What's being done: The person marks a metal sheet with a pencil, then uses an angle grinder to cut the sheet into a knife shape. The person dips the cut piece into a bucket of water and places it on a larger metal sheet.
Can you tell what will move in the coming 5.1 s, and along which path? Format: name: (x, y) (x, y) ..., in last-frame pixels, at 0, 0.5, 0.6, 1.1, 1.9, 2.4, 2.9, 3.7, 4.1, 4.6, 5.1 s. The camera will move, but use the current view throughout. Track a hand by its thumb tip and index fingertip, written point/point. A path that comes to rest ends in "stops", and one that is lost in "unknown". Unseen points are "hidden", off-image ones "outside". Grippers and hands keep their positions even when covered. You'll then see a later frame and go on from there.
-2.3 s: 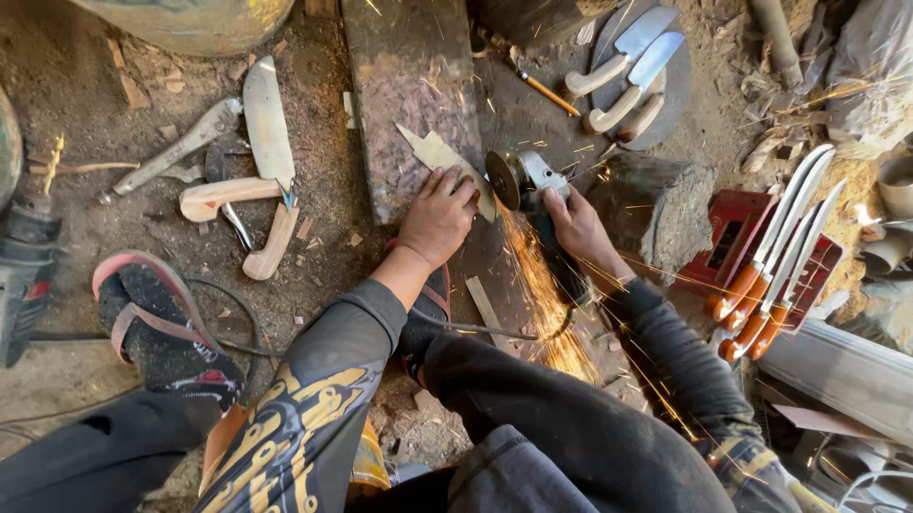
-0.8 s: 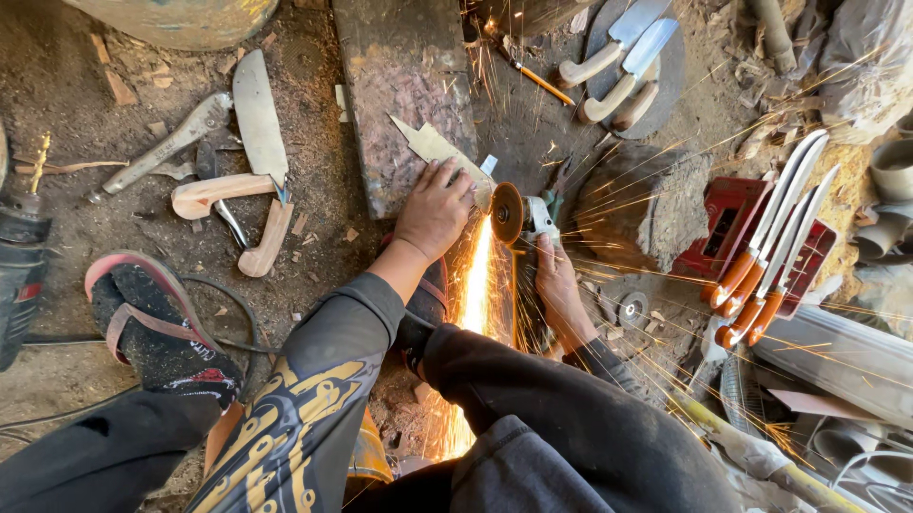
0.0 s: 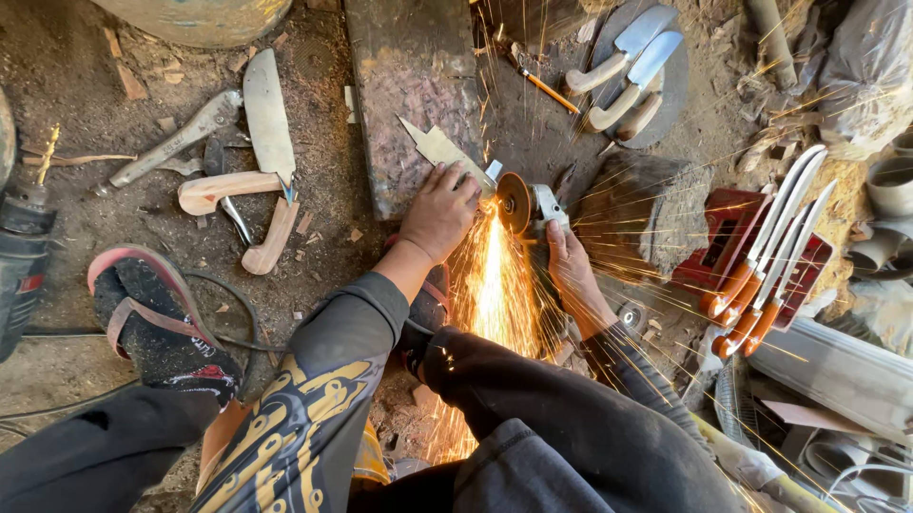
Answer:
angle grinder: (539, 232) (542, 225) (542, 226) (544, 222) (546, 232) (547, 220) (549, 219) (514, 265) (513, 265) (511, 262) (530, 250)
left hand: (465, 209)/(467, 201) (463, 210)/(463, 205) (465, 209)/(465, 201) (470, 209)/(470, 198) (467, 209)/(468, 199) (467, 208)/(466, 205) (466, 205)/(468, 200) (470, 203)/(474, 188) stops
right hand: (552, 225)/(541, 226) (553, 212)/(543, 214) (553, 212)/(543, 215) (552, 207)/(541, 211) (547, 202)/(540, 206) (546, 194)/(544, 188) (547, 195)/(548, 185) (535, 259)/(520, 260) (540, 256)/(518, 262) (534, 257)/(518, 252) (545, 230)/(530, 234)

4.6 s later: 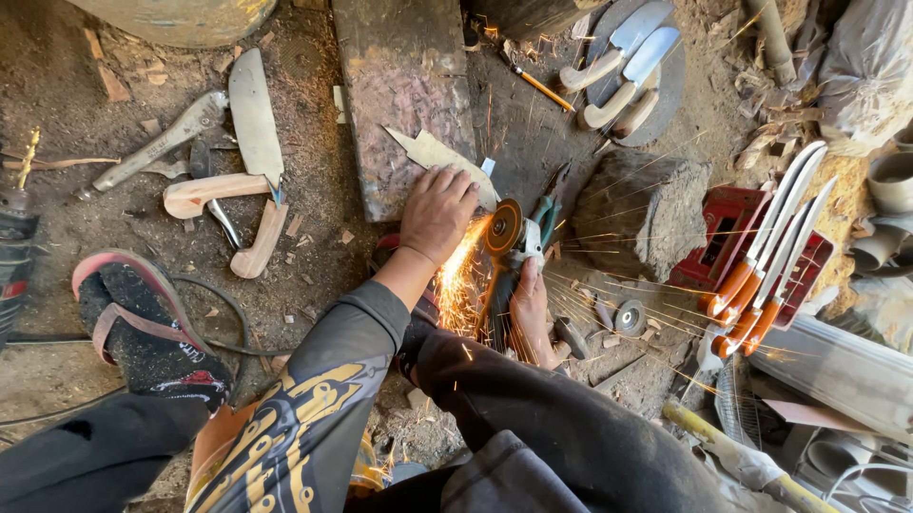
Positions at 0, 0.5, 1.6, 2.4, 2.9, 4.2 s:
angle grinder: (512, 262) (531, 251) (532, 256) (516, 206) (514, 201) (530, 222)
freshly cut knife blank: (442, 160) (450, 152) (472, 176) stops
left hand: (473, 197)/(474, 184) (470, 203)/(476, 190) (458, 225)/(467, 212) (456, 195)/(463, 181) (461, 202)/(461, 183) (452, 215)/(436, 242)
right hand: (535, 258)/(520, 253) (546, 230)/(531, 234) (554, 238)/(536, 239) (532, 198)/(517, 197) (535, 185)/(522, 180) (559, 213)/(505, 221)

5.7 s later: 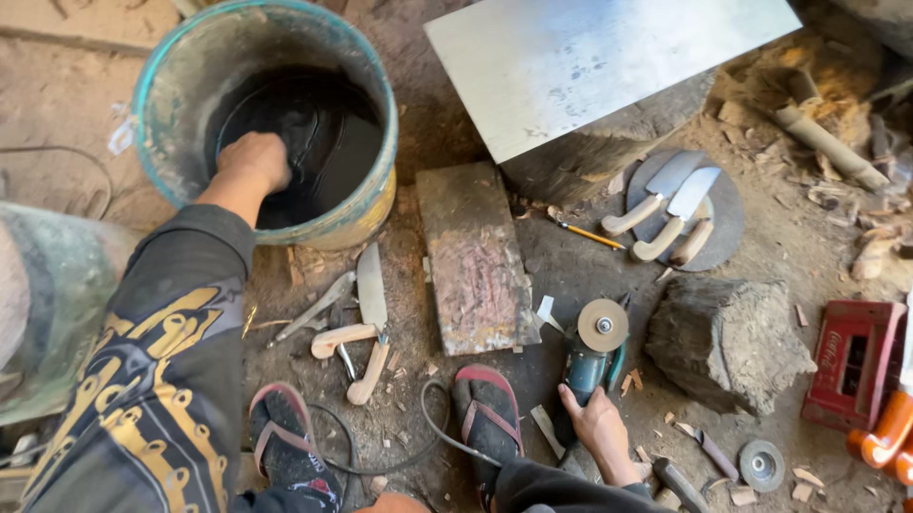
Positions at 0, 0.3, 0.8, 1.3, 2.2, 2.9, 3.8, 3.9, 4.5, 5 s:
freshly cut knife blank: hidden hidden (284, 84) (311, 156) (455, 216) (472, 295) (461, 321) (458, 320) (447, 334) (392, 323)
large rectangular metal sheet: (599, 60) (599, 60) (599, 60) (599, 60) (599, 60) (599, 60) (581, 60) (578, 60) (595, 140) (703, 206)
left hand: (275, 170)/(273, 160) (272, 162)/(267, 153) (263, 129)/(259, 127) (281, 174)/(281, 167) (430, 270)/(432, 267) (462, 319)/(458, 324) (451, 343)/(451, 349) (449, 344)/(449, 349) (431, 356)/(433, 355) (372, 356)/(375, 354)
right hand: (564, 388)/(591, 403) (561, 392)/(591, 405) (566, 391)/(599, 391) (573, 400)/(603, 399) (576, 392)/(587, 397) (557, 389)/(567, 393) (547, 108)/(531, 123) (544, 115)/(536, 121) (661, 169)/(648, 174) (748, 210)/(741, 219)

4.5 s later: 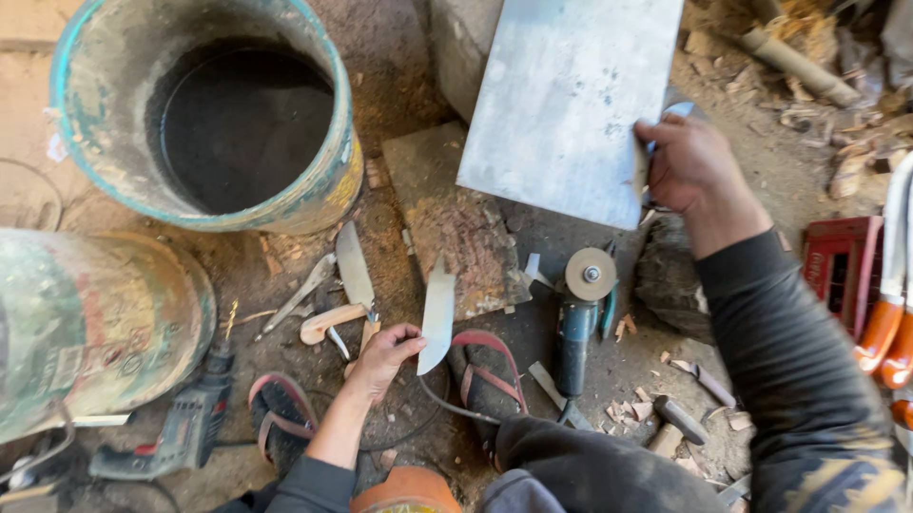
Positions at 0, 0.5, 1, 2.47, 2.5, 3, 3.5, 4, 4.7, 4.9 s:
angle grinder: (579, 316) (579, 316) (579, 316) (579, 316) (579, 316) (624, 331) (626, 359) (649, 369) stops
freshly cut knife blank: (438, 316) (379, 312) (329, 304) (473, 231) (474, 232) (481, 240) (512, 233) (567, 215) stops
large rectangular metal sheet: (573, 100) (693, 158) (641, 285) (441, 244) (441, 244) (441, 244) (474, 238) (525, 231) stops
broad knife blade without handle: (352, 266) (352, 266) (352, 266) (352, 266) (352, 266) (352, 266) (352, 266) (352, 266) (503, 225) (532, 195)
wooden knife handle with metal ferrule: (679, 183) (679, 183) (679, 183) (679, 183) (679, 183) (679, 183) (679, 183) (679, 183) (674, 211) (673, 222)
left hand: (423, 341)/(425, 339) (362, 350)/(365, 346) (315, 343)/(317, 336) (471, 260)/(466, 263) (471, 259)/(466, 263) (320, 285)/(290, 284) (351, 279)/(345, 275) (351, 281)/(327, 278) (489, 258)/(489, 250) (534, 224)/(529, 201)
right hand: (649, 123)/(634, 130) (744, 157)/(736, 167) (705, 218)/(724, 222) (594, 305)/(628, 296) (579, 319)/(619, 309) (596, 367)/(627, 373) (602, 386)/(641, 387) (573, 358)/(601, 338) (681, 164)/(693, 161) (692, 166)/(701, 166)

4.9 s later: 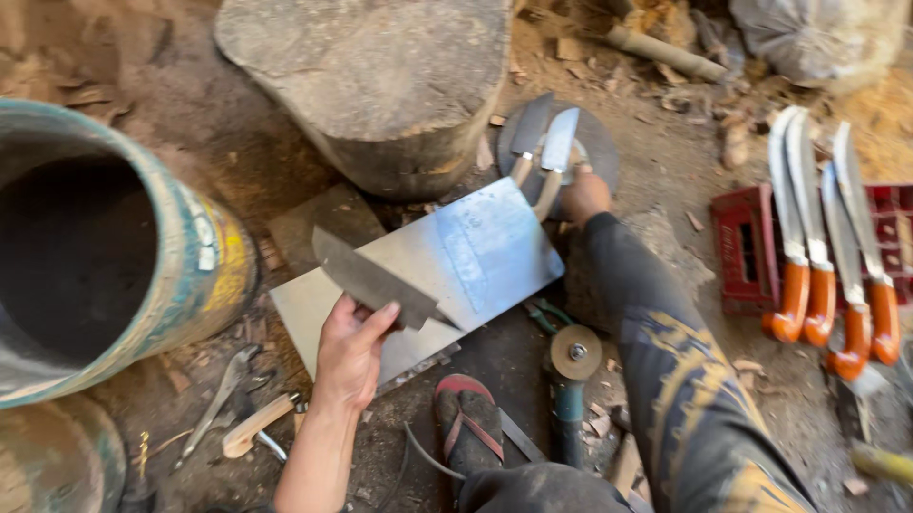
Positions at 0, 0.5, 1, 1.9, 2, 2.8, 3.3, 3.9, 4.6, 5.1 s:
freshly cut knife blank: (461, 259) (461, 259) (461, 259) (461, 259) (461, 259) (461, 259) (461, 259) (461, 259) (463, 257) (412, 300)
large rectangular metal sheet: (421, 282) (421, 282) (421, 282) (421, 282) (421, 282) (421, 282) (421, 282) (421, 282) (438, 296) (395, 344)
broad knife blade without handle: (375, 282) (354, 248) (418, 286) outside (807, 275) (689, 349) (695, 275) (669, 288) stops
wooden knife handle with metal ferrule: (532, 257) (516, 326) (531, 367) (657, 388) (657, 388) (564, 331) (538, 315) (639, 261) stops
left hand: (392, 306)/(384, 281) (363, 268)/(368, 267) (435, 314)/(444, 309) (540, 324)/(521, 261) (481, 327)/(467, 286) (502, 365)/(500, 343) (510, 317)/(512, 311) (627, 299)/(613, 262) (339, 321)/(300, 311) (284, 405)/(251, 393)
right hand: (569, 173)/(579, 169) (522, 330)/(509, 317) (522, 365)/(508, 340) (881, 286)/(853, 311) (783, 280)/(771, 294) (704, 346)/(695, 342) (707, 266)/(698, 272) (700, 297)/(716, 294) (507, 306)/(498, 308) (470, 367)/(475, 370)

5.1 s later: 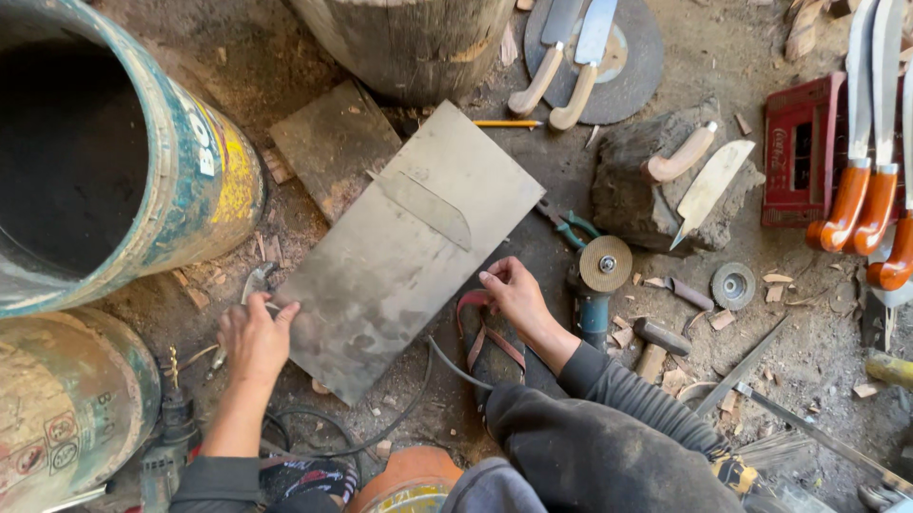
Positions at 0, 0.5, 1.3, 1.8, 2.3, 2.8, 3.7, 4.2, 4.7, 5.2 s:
freshly cut knife blank: (424, 207) (399, 221) (420, 198) (431, 227) (387, 346) (310, 454) (381, 367) (349, 332) (265, 315) (252, 324)
large rectangular metal sheet: (407, 252) (377, 249) (395, 223) (405, 230) (405, 230) (405, 230) (405, 230) (398, 235) (397, 214) (397, 214)
left hand: (298, 308)/(266, 296) (262, 268)/(224, 249) (406, 244)/(419, 216) (436, 234)/(427, 203) (387, 286)/(393, 293) (340, 342)/(353, 336) (393, 325)/(398, 316) (299, 320)/(306, 312) (298, 303)/(307, 296) (309, 284)/(297, 275)
right hand: (484, 273)/(489, 277) (504, 228)/(514, 200) (527, 186)/(553, 177) (564, 219)/(592, 186) (546, 328)/(550, 309) (370, 342)/(378, 334) (435, 315)/(434, 308) (434, 270)/(439, 258) (337, 267)/(341, 260) (332, 298)/(332, 277)

